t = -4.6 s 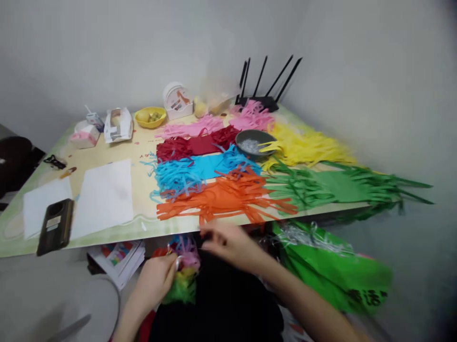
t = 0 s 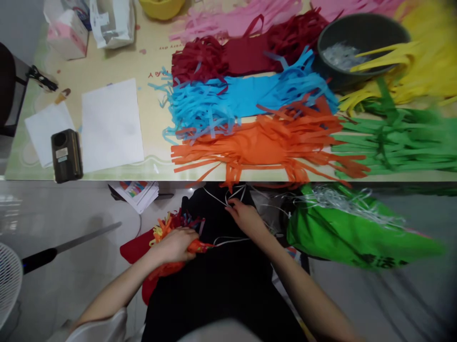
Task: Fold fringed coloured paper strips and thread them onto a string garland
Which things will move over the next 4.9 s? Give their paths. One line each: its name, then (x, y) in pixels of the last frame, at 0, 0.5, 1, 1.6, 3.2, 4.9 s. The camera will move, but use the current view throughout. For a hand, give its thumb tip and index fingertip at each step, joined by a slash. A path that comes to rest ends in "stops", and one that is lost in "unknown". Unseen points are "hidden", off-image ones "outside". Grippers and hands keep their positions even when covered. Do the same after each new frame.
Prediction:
multicoloured paper tassel garland on white string: (175, 242) (179, 241) (171, 249) (160, 240) (164, 268) (148, 141)
left hand: (193, 253)/(197, 247) (196, 255)/(195, 249) (183, 265)/(190, 239) unknown
right hand: (226, 207)/(226, 205) (357, 243)/(359, 244) (442, 240)/(429, 231) (238, 244)/(244, 249) (182, 246)/(186, 256) (141, 119)/(141, 112)

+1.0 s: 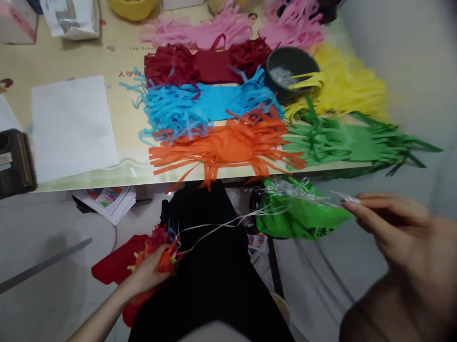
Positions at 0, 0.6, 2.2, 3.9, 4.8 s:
multicoloured paper tassel garland on white string: (156, 258) (143, 251) (156, 275) (124, 145) (124, 149)
right hand: (355, 209)/(348, 204) (222, 239)/(227, 243) (176, 246)/(180, 256) (115, 121)/(114, 114) (156, 217)/(142, 213)

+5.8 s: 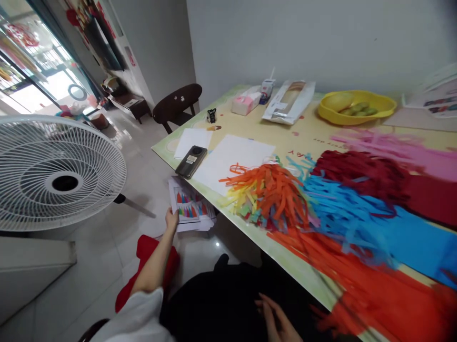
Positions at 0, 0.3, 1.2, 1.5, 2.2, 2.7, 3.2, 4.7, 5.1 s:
flat white printed packaging box: (189, 202) (168, 205) (314, 313) (313, 311) (307, 304) (298, 318) (307, 308) (308, 246) (332, 277)
left hand: (179, 206)/(176, 205) (178, 236)/(177, 242) (335, 259)/(317, 245) (341, 259)/(308, 256) (335, 267)/(305, 260) (348, 276)/(285, 244) (334, 252)/(322, 241) (306, 231)/(284, 229) (328, 247)/(305, 252)
right hand: (261, 301)/(257, 293) (221, 290)/(220, 265) outside/(336, 333) outside/(324, 331) outside outside/(333, 317) outside/(383, 325) outside outside

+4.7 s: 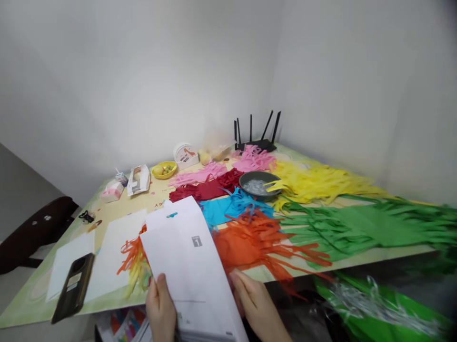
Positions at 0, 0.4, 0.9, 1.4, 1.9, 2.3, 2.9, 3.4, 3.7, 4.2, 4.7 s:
flat white printed packaging box: (191, 276) (209, 283) (199, 270) (206, 286) (224, 315) (222, 319) (216, 320) (216, 314) (213, 319) (215, 333) outside
left hand: (165, 275)/(171, 280) (178, 274)/(183, 287) (170, 281)/(180, 292) (186, 292)/(186, 278) (189, 273)/(180, 271) (182, 271)/(179, 278) (181, 276)/(175, 281) (181, 279)/(175, 282) (178, 279)/(172, 283) (177, 283)/(174, 288) (182, 298)/(186, 292)
right hand: (233, 269)/(234, 291) (236, 274)/(250, 300) (228, 280)/(231, 296) (223, 247)/(229, 228) (242, 265)/(248, 263) (242, 270)/(248, 273) (239, 274)/(243, 269) (239, 279)/(239, 271) (237, 280)/(237, 278) (241, 285)/(242, 283) (241, 292)/(235, 298)

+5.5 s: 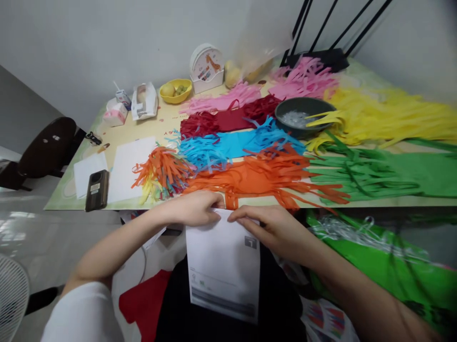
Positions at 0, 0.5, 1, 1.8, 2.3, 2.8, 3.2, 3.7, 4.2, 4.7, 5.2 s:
flat white printed packaging box: (224, 264) (230, 261) (246, 255) (206, 249) (197, 226) (199, 221) (197, 222) (186, 240) (143, 254) (122, 226) (136, 213)
large glossy white sticker sheet: (129, 168) (129, 168) (129, 168) (129, 168) (129, 168) (129, 168) (129, 168) (129, 168) (129, 168) (129, 168) (137, 161)
left hand: (216, 217)/(224, 218) (227, 214)/(227, 214) (226, 229)/(246, 233) (176, 189)/(180, 199) (204, 185)/(202, 177) (186, 189)/(192, 186) (185, 195)/(187, 194) (185, 212)/(188, 217) unknown
right hand: (239, 218)/(227, 223) (241, 212)/(228, 217) (256, 201)/(244, 206) (238, 213)/(240, 227) (220, 210)/(220, 204) (228, 212)/(219, 204) (222, 216)/(217, 209) (195, 221)/(204, 231) (156, 233)/(170, 240) (144, 138)/(143, 140) (155, 146)/(150, 145)

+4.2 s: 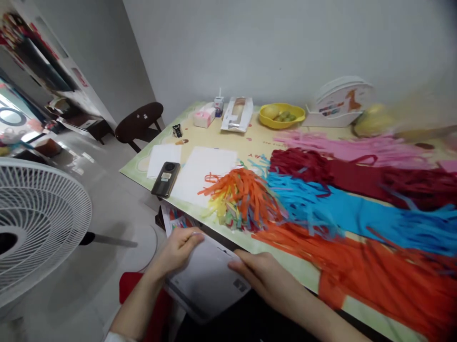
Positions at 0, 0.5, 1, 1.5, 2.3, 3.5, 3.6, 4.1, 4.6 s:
flat white printed packaging box: (206, 276) (190, 227) (195, 215) (193, 212) (192, 210) (194, 214) (193, 214) (193, 217) (194, 219)
large glossy white sticker sheet: (202, 173) (202, 173) (209, 161) stops
right hand: (231, 264)/(242, 282) (238, 145)/(233, 145) (235, 154)/(229, 151) (233, 159)/(226, 156) (234, 152)/(228, 148) (225, 152)/(226, 149) (224, 152)/(225, 149) (234, 151)/(234, 152) (234, 155)/(233, 149)

